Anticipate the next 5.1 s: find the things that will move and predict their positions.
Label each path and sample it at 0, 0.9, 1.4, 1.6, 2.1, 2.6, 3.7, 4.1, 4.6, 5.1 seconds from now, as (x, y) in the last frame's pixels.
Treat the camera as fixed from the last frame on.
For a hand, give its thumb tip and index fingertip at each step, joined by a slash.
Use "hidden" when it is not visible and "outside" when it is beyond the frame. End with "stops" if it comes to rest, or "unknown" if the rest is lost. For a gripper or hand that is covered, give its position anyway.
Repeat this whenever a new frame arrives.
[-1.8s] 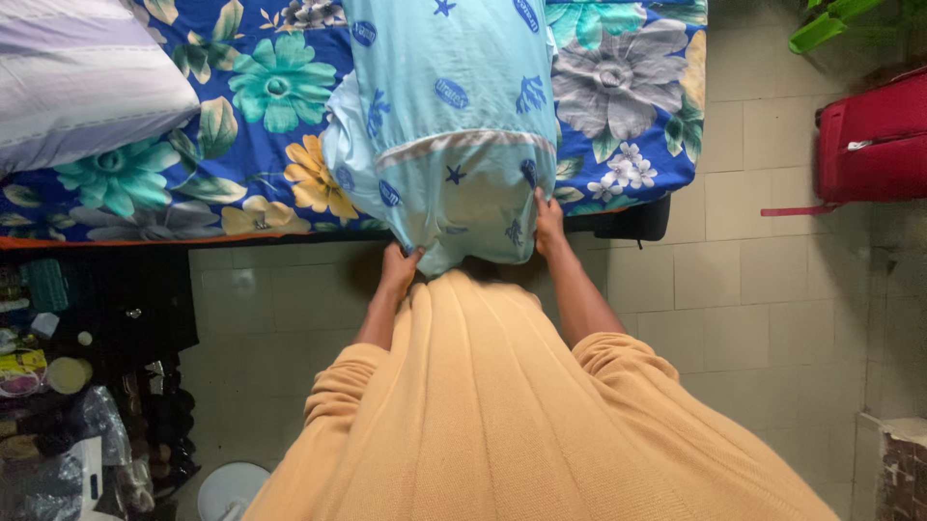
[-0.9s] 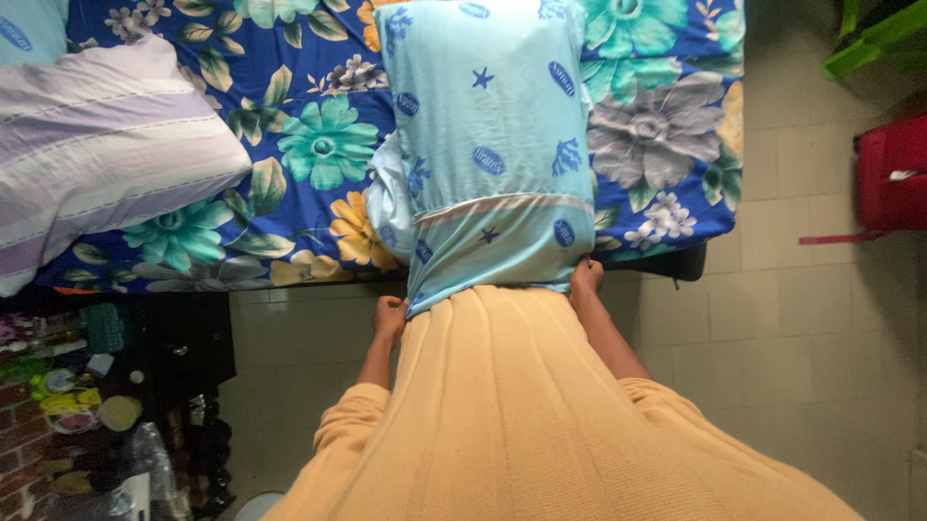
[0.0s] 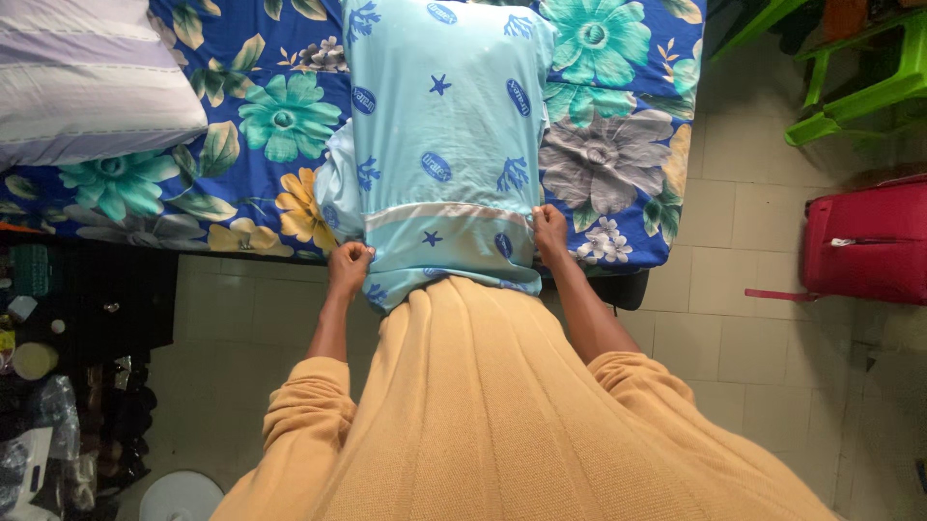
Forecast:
pillow in light blue patterned pillowcase: (448, 145) (445, 149) (443, 152) (441, 154) (439, 160) (431, 146) (374, 143) (378, 154) stops
left hand: (373, 250)/(368, 257) (376, 245)/(365, 238) (365, 264)/(364, 270) (361, 275)/(361, 283) (368, 280)/(364, 288) (385, 261)/(373, 240) (310, 250)/(334, 246) (362, 299)/(365, 298) (365, 279)/(361, 261) (332, 244)/(342, 237)
right hand: (534, 207)/(531, 216) (527, 231)/(519, 243) (535, 243)/(529, 245) (531, 247)/(528, 251) (535, 243)/(523, 241) (510, 189)/(511, 176) (469, 223)/(462, 229) (482, 209)/(477, 226) (458, 257)/(459, 266) (489, 223)/(479, 229)

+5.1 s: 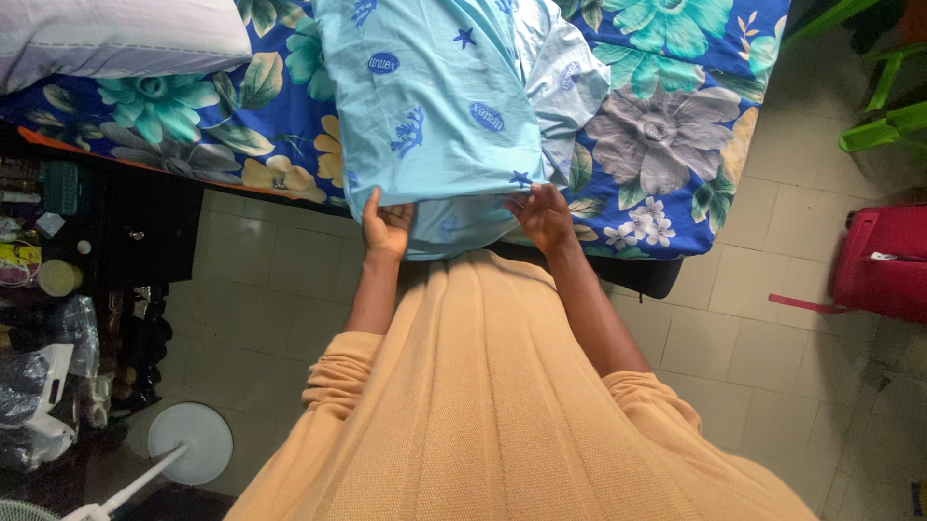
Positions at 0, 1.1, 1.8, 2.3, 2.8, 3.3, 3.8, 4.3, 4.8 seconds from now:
pillow in light blue patterned pillowcase: (432, 94) (431, 95) (429, 97) (430, 101) (429, 110) (423, 101) (425, 103) (414, 80) (495, 92)
left hand: (374, 190)/(384, 184) (375, 255)/(377, 265) (389, 257)/(395, 255) (368, 229)/(385, 225) (358, 245)/(370, 246) (356, 247)/(368, 251) (349, 246)/(331, 247) (380, 165)/(361, 148) (439, 191)/(413, 161)
right hand: (543, 185)/(531, 189) (519, 245)/(518, 256) (525, 203)/(507, 219) (511, 204)/(503, 195) (505, 222)/(502, 224) (524, 209)/(522, 216) (550, 171)/(539, 184) (478, 112)/(484, 105) (567, 167)/(580, 161)

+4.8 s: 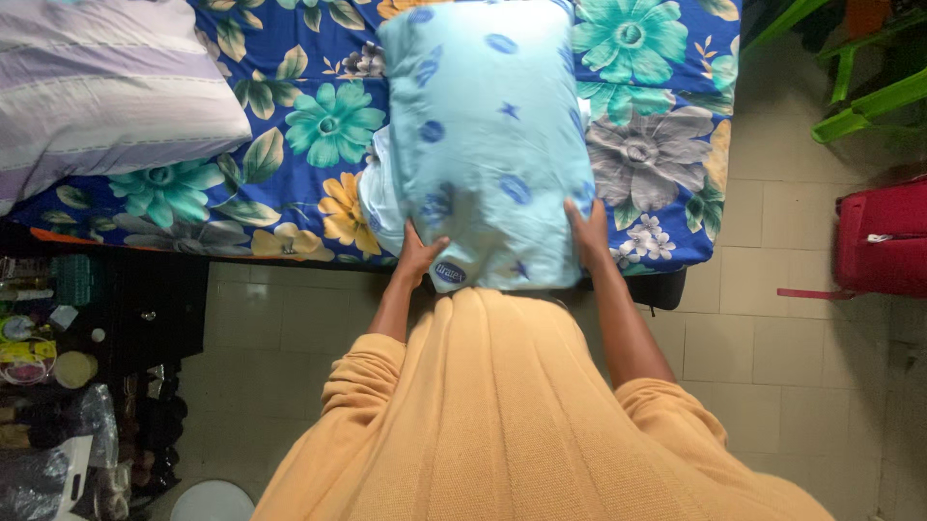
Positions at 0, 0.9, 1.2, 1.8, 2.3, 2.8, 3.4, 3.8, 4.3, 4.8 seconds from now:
pillow in light blue patterned pillowcase: (488, 142) (497, 149) (500, 151) (509, 167) (507, 171) (503, 169) (499, 175) (495, 179) (494, 181) (491, 187)
left hand: (446, 238)/(419, 213) (424, 272)/(417, 281) (442, 296)/(434, 281) (394, 283)/(417, 271) (435, 273)/(434, 266) (445, 274)/(443, 269) (387, 272)/(406, 260) (397, 285)/(391, 290) (390, 281)/(389, 286) (408, 295)/(410, 303)
right hand: (565, 200)/(576, 193) (571, 281)/(580, 274) (572, 289)/(576, 285) (613, 271)/(596, 267) (587, 292)/(591, 298) (592, 311)/(591, 309) (590, 304)/(583, 300) (574, 295)/(566, 295) (558, 306)/(563, 321) (425, 290)/(425, 279)

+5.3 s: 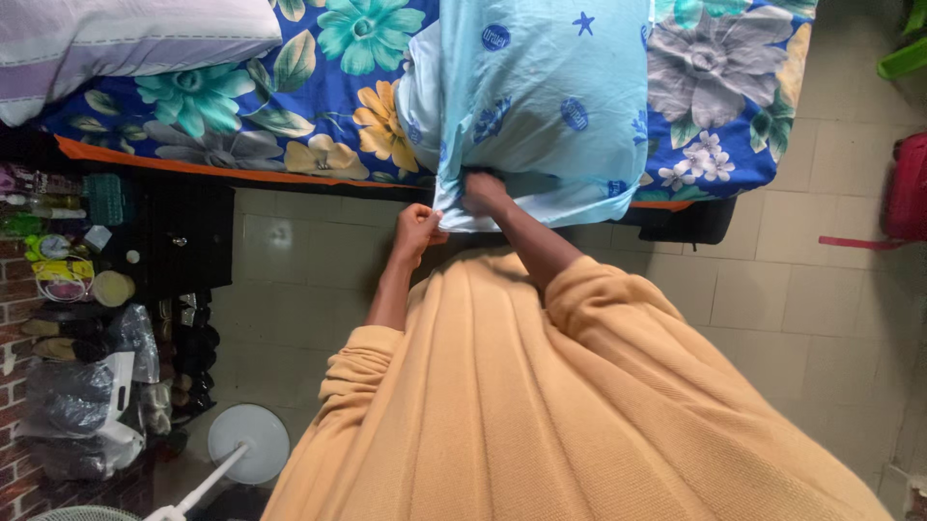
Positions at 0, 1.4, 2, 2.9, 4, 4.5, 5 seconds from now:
pillow in light blue patterned pillowcase: (547, 75) (546, 63) (547, 64) (543, 73) (548, 96) (550, 90) (547, 86)
left hand: (441, 212)/(438, 215) (453, 152)/(446, 151) (452, 158)/(440, 157) (443, 154)/(442, 155) (435, 180)/(429, 179) (445, 199)/(443, 205) (436, 184)/(433, 199)
right hand: (466, 197)/(470, 190) (496, 196)/(487, 174) (495, 210)/(486, 188) (500, 225)/(493, 199) (455, 208)/(442, 188) (467, 194)/(456, 167) (471, 200)/(469, 185)

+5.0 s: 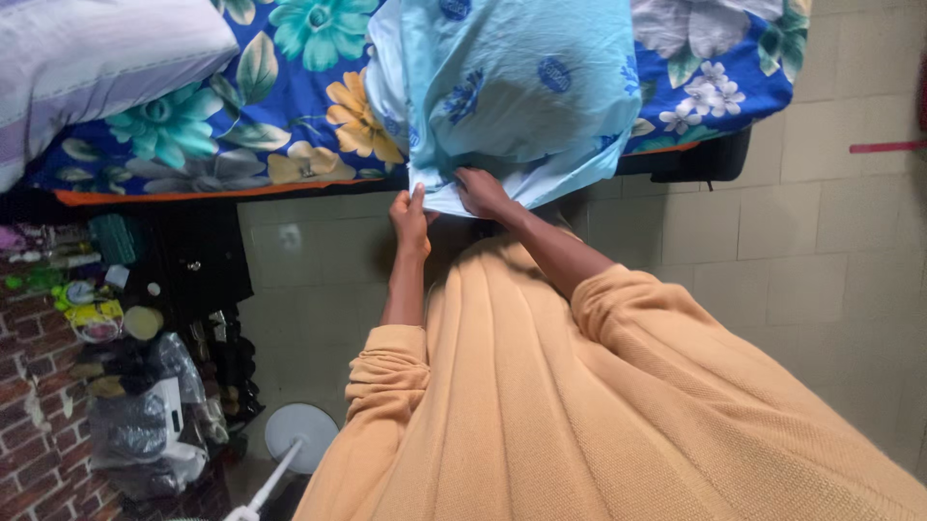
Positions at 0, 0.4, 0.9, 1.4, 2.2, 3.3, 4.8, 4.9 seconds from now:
left hand: (421, 184)/(421, 200) (443, 186)/(449, 194) (439, 193)/(445, 201) (445, 191)/(451, 201) (474, 218)/(460, 214) (475, 219)/(469, 221) stops
right hand: (463, 190)/(458, 174) (542, 145)/(534, 145) (573, 126)/(570, 126) (616, 134)/(597, 134) (582, 142)/(575, 146) (563, 112)/(521, 106) (584, 117)/(551, 101) (579, 119)/(553, 118)

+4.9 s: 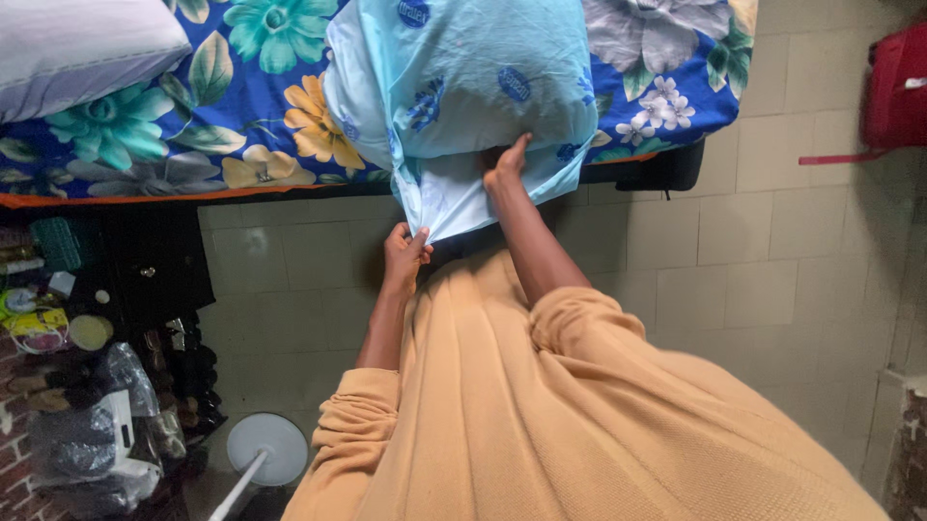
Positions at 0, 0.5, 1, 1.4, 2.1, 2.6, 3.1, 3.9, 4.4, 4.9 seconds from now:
pillow in light blue patterned pillowcase: (485, 64) (486, 59) (488, 54) (488, 56) (489, 21) (489, 1) (478, 8) outside (482, 6) (480, 14)
left hand: (428, 228)/(423, 231) (437, 223)/(433, 222) (445, 221)/(439, 220) (451, 221)/(445, 211) (424, 162)/(421, 160) (394, 124)/(396, 133) (395, 173)/(387, 158) (406, 67)/(396, 58) (419, 141)/(409, 141) (402, 136)/(387, 124)
right hand: (535, 128)/(511, 127) (621, 119)/(586, 108) (574, 142)/(528, 139) (584, 118)/(548, 102) (559, 192)/(573, 189) (613, 100)/(616, 107) (625, 68)/(635, 101) (613, 67)/(611, 76) (606, 128)/(604, 124) (597, 102)/(594, 102)

